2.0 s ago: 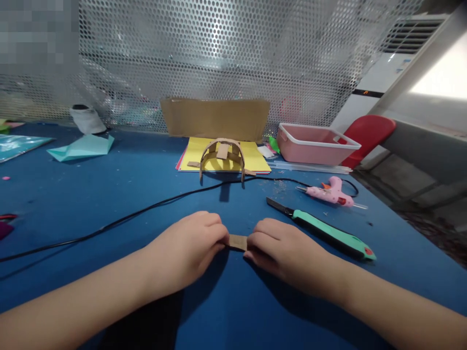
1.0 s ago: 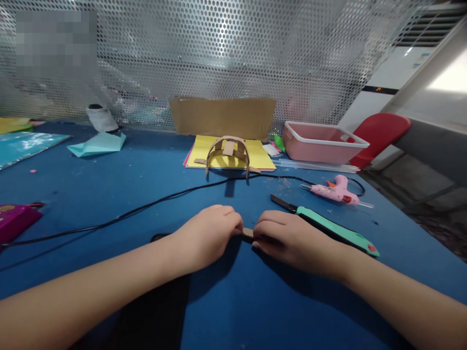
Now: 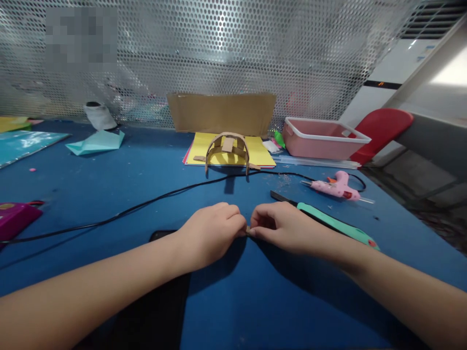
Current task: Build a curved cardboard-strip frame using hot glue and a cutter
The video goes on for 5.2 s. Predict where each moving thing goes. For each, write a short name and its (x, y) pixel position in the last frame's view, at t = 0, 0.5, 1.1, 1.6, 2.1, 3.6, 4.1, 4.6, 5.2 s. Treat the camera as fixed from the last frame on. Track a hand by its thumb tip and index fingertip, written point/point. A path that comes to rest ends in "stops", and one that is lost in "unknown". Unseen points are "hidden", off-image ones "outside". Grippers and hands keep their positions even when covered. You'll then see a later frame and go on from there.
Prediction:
long cardboard strip: (247, 231) (245, 230) (245, 232) (247, 222) (247, 212) (243, 223) stops
green and black utility knife: (328, 220) (328, 220) (328, 220) (328, 220) (328, 220) (308, 223) (287, 227) (286, 221) (295, 222)
left hand: (238, 230)/(238, 233) (235, 225)/(228, 224) (240, 235)/(240, 236) (237, 226)/(244, 220) (226, 211)/(232, 212) (230, 225)/(231, 230) (232, 226)/(234, 230) stops
right hand: (252, 232)/(257, 236) (253, 232)/(262, 235) (250, 241)/(248, 237) (256, 230)/(248, 226) (262, 219)/(257, 218) (301, 238)/(272, 232) (314, 239)/(259, 231) (317, 221)/(258, 229) (318, 226)/(266, 233)

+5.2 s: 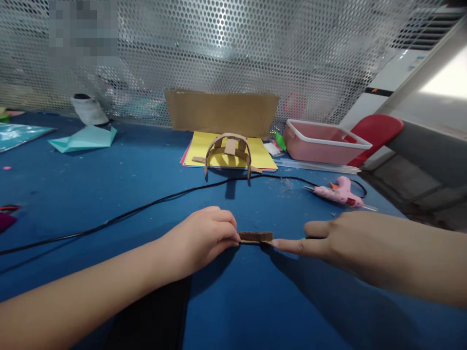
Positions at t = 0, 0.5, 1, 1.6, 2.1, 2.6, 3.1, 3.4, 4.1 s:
long cardboard strip: (248, 238) (247, 239) (247, 245) (257, 254) (254, 242) (252, 240) (243, 240) (243, 240) (239, 237)
green and black utility knife: (310, 238) (321, 240) (333, 243) (328, 266) (371, 262) (379, 273) (283, 249) (246, 227) (239, 228)
left hand: (236, 238)/(238, 246) (235, 240)/(237, 247) (272, 292)/(253, 247) (255, 243)/(253, 231) (257, 215)/(256, 213) (238, 230)/(245, 214) (224, 232)/(226, 234) stops

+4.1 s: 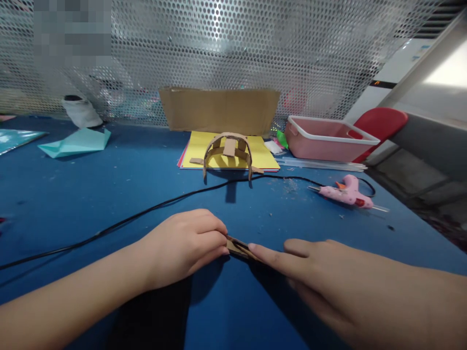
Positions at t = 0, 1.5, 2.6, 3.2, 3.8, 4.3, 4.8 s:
long cardboard strip: (242, 251) (243, 254) (252, 258) (254, 264) (259, 250) (278, 273) (280, 306)
green and black utility knife: (242, 244) (258, 259) (306, 288) (343, 224) (363, 243) stops
left hand: (226, 247)/(229, 250) (228, 254)/(225, 256) (230, 253)/(229, 254) (230, 260)/(235, 251) (262, 225)/(240, 201) (292, 265)/(261, 253) (278, 240)/(259, 263)
right hand: (293, 282)/(250, 253) (332, 305)/(263, 268) (382, 336)/(310, 293) (339, 235)/(308, 217) (265, 251)/(266, 259) (264, 242)/(271, 254) (268, 239)/(267, 252)

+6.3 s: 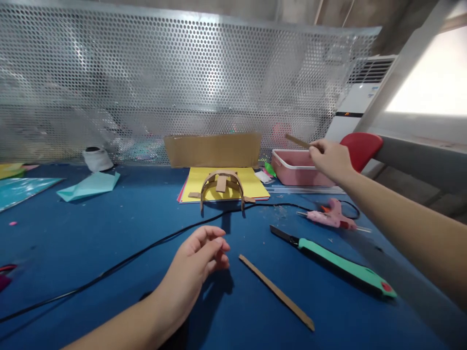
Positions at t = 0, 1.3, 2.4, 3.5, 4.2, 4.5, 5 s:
long cardboard strip: (275, 290) (275, 290) (264, 244) (254, 239) (258, 243) (259, 243) (258, 237)
curved cardboard frame: (222, 189) (222, 189) (231, 179) (253, 247) stops
left hand: (227, 236)/(222, 235) (232, 248)/(227, 247) (232, 173)/(230, 180) (252, 227)/(236, 229) (237, 240)/(226, 241) (235, 244)/(227, 238) (229, 239)/(222, 237)
right hand: (313, 149)/(306, 149) (309, 161)/(299, 154) (269, 246)/(275, 251) (261, 242)/(265, 240) (280, 248)/(285, 243) (286, 248)/(287, 244) (296, 232)/(288, 234)

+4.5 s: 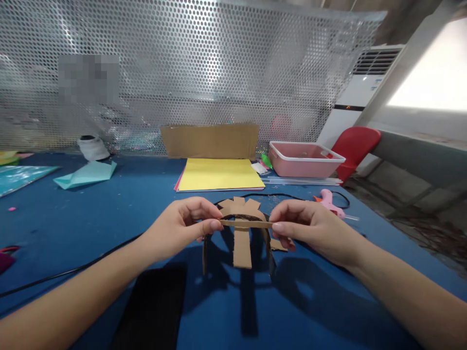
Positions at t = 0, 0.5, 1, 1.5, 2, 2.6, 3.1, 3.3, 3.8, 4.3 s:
left hand: (223, 224)/(217, 220) (218, 220)/(212, 219) (217, 229)/(211, 230) (217, 226)/(207, 226) (221, 229)/(209, 228) (222, 231)/(210, 230) (223, 233)/(214, 222) (222, 234)/(218, 225) (225, 232)/(223, 228) (221, 227)/(221, 221)
right hand: (269, 227)/(272, 225) (279, 213)/(273, 216) (265, 235)/(269, 232) (262, 230)/(258, 221) (265, 232)/(259, 222) (265, 222)/(261, 214) (265, 228)/(257, 223) (264, 228)/(259, 224) (265, 230)/(260, 225) (267, 228)/(263, 224)

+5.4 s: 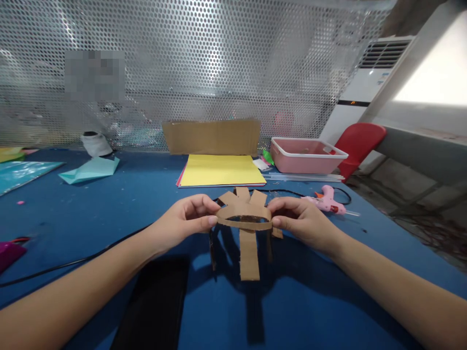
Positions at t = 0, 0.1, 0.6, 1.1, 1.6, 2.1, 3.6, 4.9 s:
long cardboard strip: (244, 226) (244, 224) (243, 214) (242, 214) (242, 213) (242, 213) (235, 210) (241, 223)
curved cardboard frame: (246, 223) (246, 222) (244, 220) (244, 220) (243, 219) (244, 219) (237, 211) (238, 224)
left hand: (221, 220)/(215, 214) (221, 220)/(215, 213) (220, 217)/(214, 209) (220, 217)/(216, 209) (219, 217)/(215, 209) (219, 215)/(215, 210) (174, 152)/(205, 199) (223, 222)/(215, 230)
right hand: (269, 222)/(267, 218) (269, 221)/(266, 217) (268, 218)/(263, 214) (269, 218)/(264, 214) (269, 218)/(264, 215) (269, 218)/(265, 215) (269, 205)/(265, 198) (262, 222)/(260, 217)

